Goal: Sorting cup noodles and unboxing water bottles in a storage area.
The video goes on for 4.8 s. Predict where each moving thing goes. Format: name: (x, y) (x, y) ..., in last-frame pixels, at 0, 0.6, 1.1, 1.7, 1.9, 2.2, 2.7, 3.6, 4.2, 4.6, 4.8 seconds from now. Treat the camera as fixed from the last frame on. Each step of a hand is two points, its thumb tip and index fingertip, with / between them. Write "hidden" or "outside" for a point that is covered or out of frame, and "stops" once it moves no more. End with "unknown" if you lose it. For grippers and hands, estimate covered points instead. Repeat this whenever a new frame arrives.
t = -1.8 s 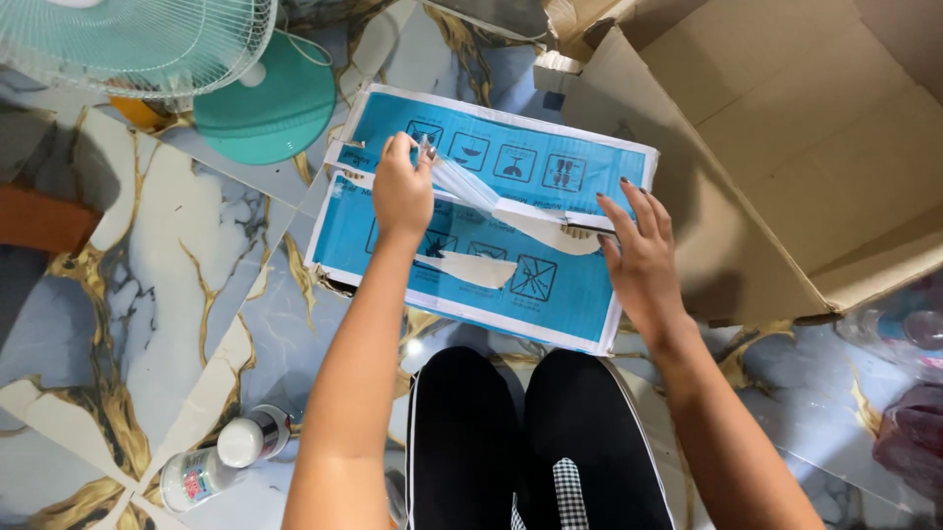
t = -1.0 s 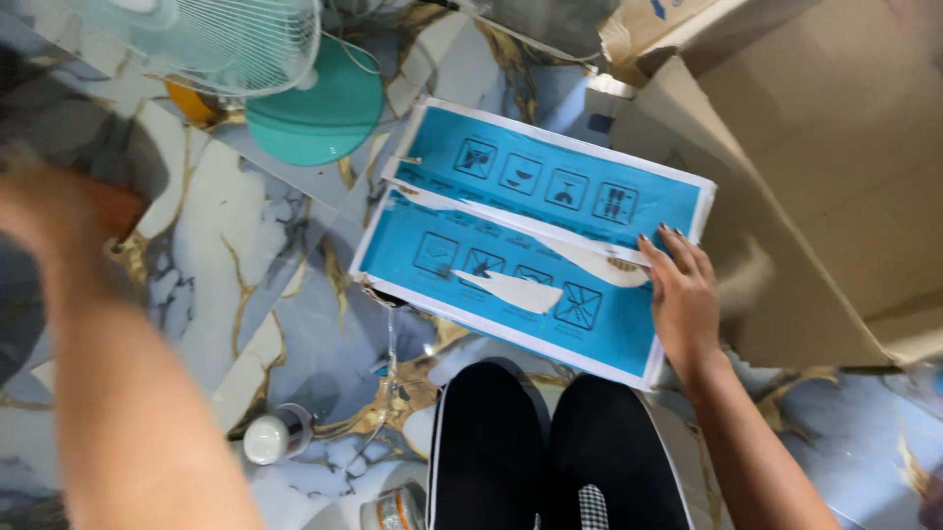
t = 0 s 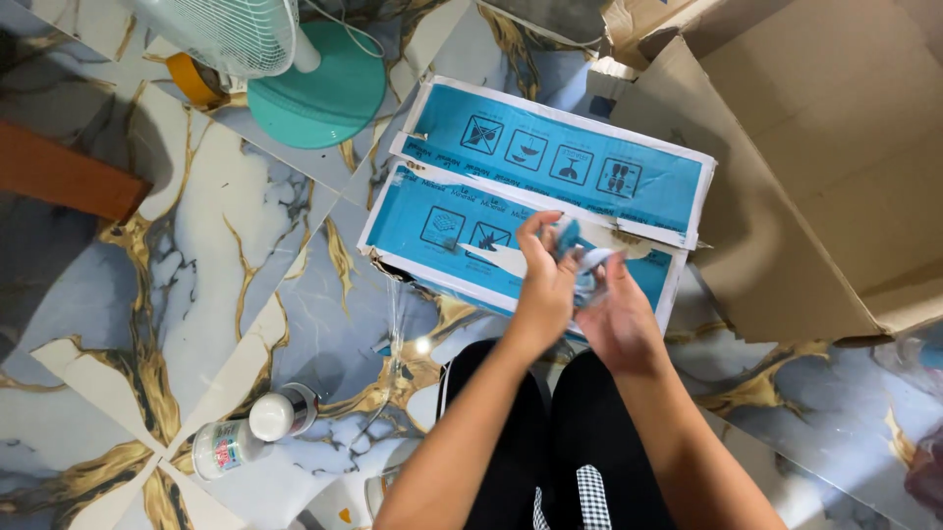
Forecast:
blue printed carton of water bottles: (538, 206) (538, 206) (536, 216) (535, 216) (537, 219) (535, 224) (539, 219) (545, 216) stops
strip of packing tape: (584, 262) (792, 271) (926, 256) (861, 271) stops
left hand: (575, 247)/(555, 215) (724, 359)/(758, 316) (634, 240)/(621, 179) (625, 207)/(616, 208) (626, 210)/(620, 207) (509, 173)/(512, 161) (421, 182)/(392, 165) (430, 171)/(406, 147) (425, 160)/(432, 149) (443, 188)/(446, 164) (443, 187)/(446, 164)
right hand: (621, 255)/(583, 245) (819, 242)/(818, 233) outside/(910, 223) (732, 253)/(722, 234) (616, 243)/(619, 229) (614, 251)/(605, 225) (563, 248)/(565, 207) (498, 211)/(496, 179) (502, 214)/(490, 181) stops

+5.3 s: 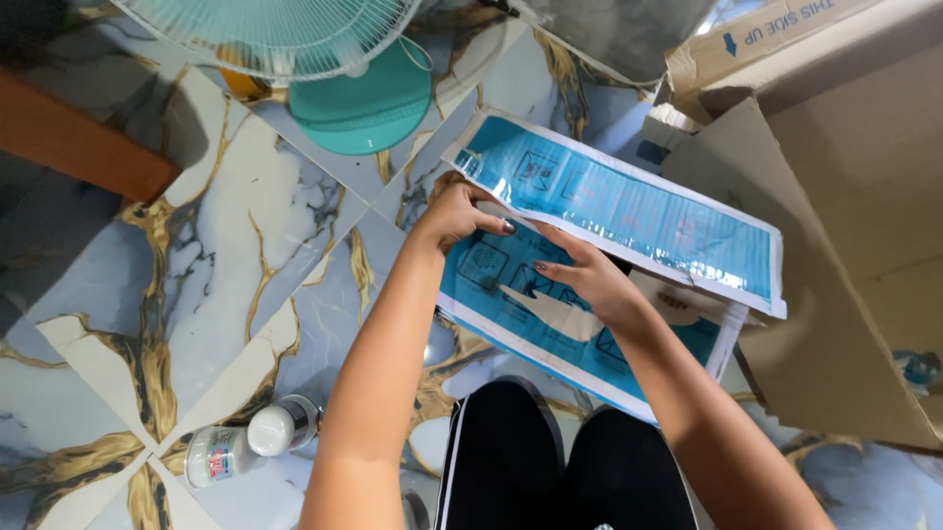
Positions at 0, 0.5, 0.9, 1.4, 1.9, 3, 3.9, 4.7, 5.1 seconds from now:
blue printed carton of water bottles: (598, 265) (591, 270) (601, 246) (590, 247) (584, 265) (566, 272) (569, 312) (562, 309) (583, 326)
left hand: (505, 218)/(505, 196) (543, 179)/(558, 145) (616, 113)/(613, 60) (590, 140)/(587, 104) (582, 153)/(568, 148) (569, 275)/(589, 222) (473, 511)/(526, 419) (545, 428)/(541, 394) (507, 388)/(492, 370)
right hand: (537, 268)/(530, 218) (604, 236)/(594, 190) (688, 197)/(730, 122) (685, 193)/(703, 148) (679, 199)/(681, 162) (637, 255)/(651, 206) outside/(598, 469) (574, 407)/(576, 386) (684, 408)/(696, 413)

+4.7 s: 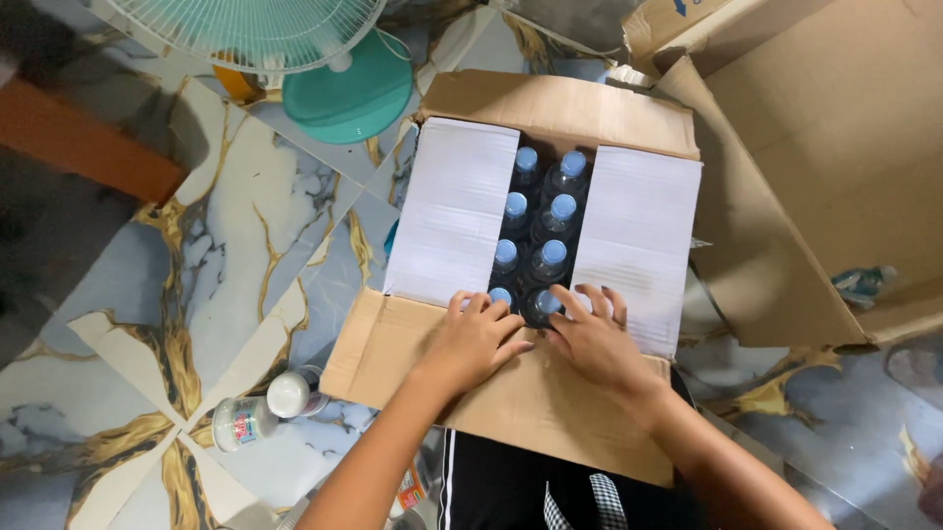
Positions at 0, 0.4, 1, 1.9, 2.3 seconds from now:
left hand: (525, 354)/(520, 326) (487, 316)/(473, 303) (369, 256)/(328, 222) (388, 235)/(385, 233) (382, 217)/(383, 207)
right hand: (552, 337)/(553, 320) (637, 313)/(648, 316) (745, 335)/(807, 290) (647, 358)/(666, 317) (656, 306)/(634, 296)

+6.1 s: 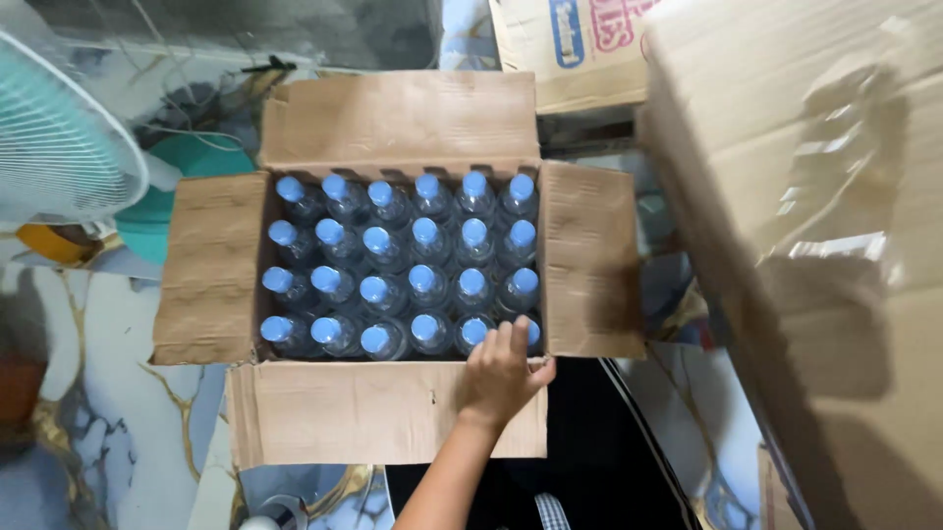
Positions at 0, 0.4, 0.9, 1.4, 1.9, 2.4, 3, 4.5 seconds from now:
blue printed carton of water bottles: (401, 265) (385, 268) (368, 281) (359, 281) (365, 278) (369, 283) (367, 282) (377, 309)
large plain brown cardboard box: hidden hidden hidden (730, 280) (714, 285) (700, 264) stops
left hand: (551, 357)/(519, 318) (527, 357)/(504, 338) (422, 443)/(408, 416) (397, 452)/(389, 409) (470, 421)/(433, 406) (468, 431)/(435, 400) (460, 446)/(449, 428) (454, 448)/(432, 437)

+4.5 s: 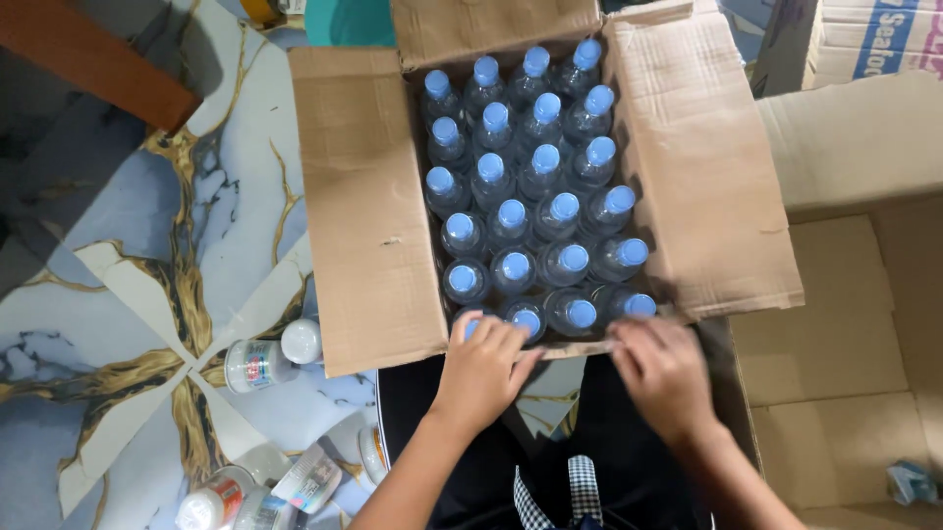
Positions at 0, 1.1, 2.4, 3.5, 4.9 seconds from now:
blue printed carton of water bottles: (530, 194) (525, 176) stops
blue-capped water bottle: (634, 308) (651, 307) outside (903, 457) outside
blue-capped water bottle: (575, 314) (604, 305) outside (851, 405) (929, 201)
left hand: (541, 355)/(525, 334) (608, 313)/(600, 296) outside (844, 425)/(862, 396) (919, 219)/(936, 184)
right hand: (609, 345)/(611, 327) (654, 307)/(675, 289) outside (915, 478)/(938, 456) (915, 210)/outside

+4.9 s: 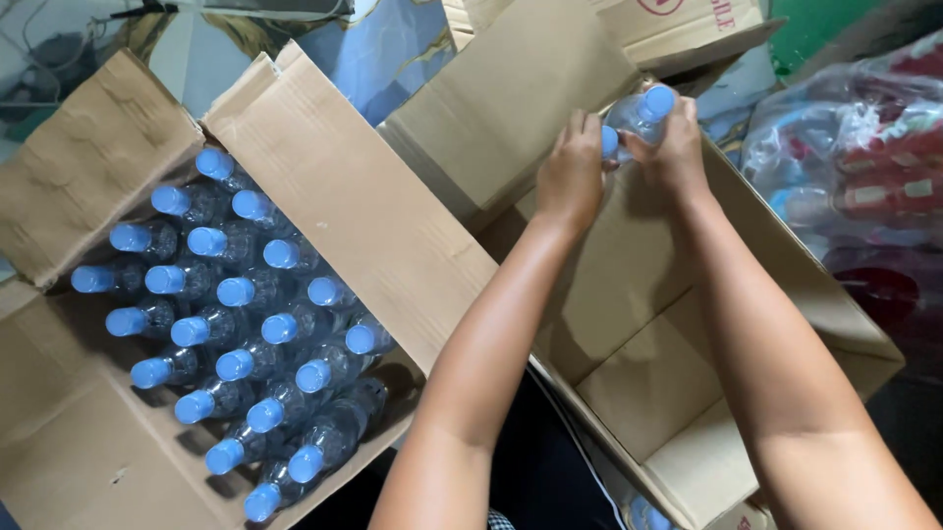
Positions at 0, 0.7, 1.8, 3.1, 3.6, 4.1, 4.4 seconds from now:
blue-capped water bottle: (607, 143) (601, 139) (571, 198) stops
blue-capped water bottle: (327, 439) (327, 439) (327, 439) (340, 428) (343, 470) (681, 419) (759, 405)
blue-capped water bottle: (273, 493) (273, 493) (273, 493) (295, 475) outside outside outside
left hand: (609, 165)/(597, 130) (615, 169)/(584, 111) (247, 446)/(218, 426) (294, 492)/(265, 485) outside outside outside
right hand: (620, 140)/(654, 89) (650, 136)/(684, 99) (336, 403)/(313, 387) (285, 468)/(308, 444) (302, 515)/(327, 511) (703, 447)/(721, 413) (763, 405)/(804, 408)

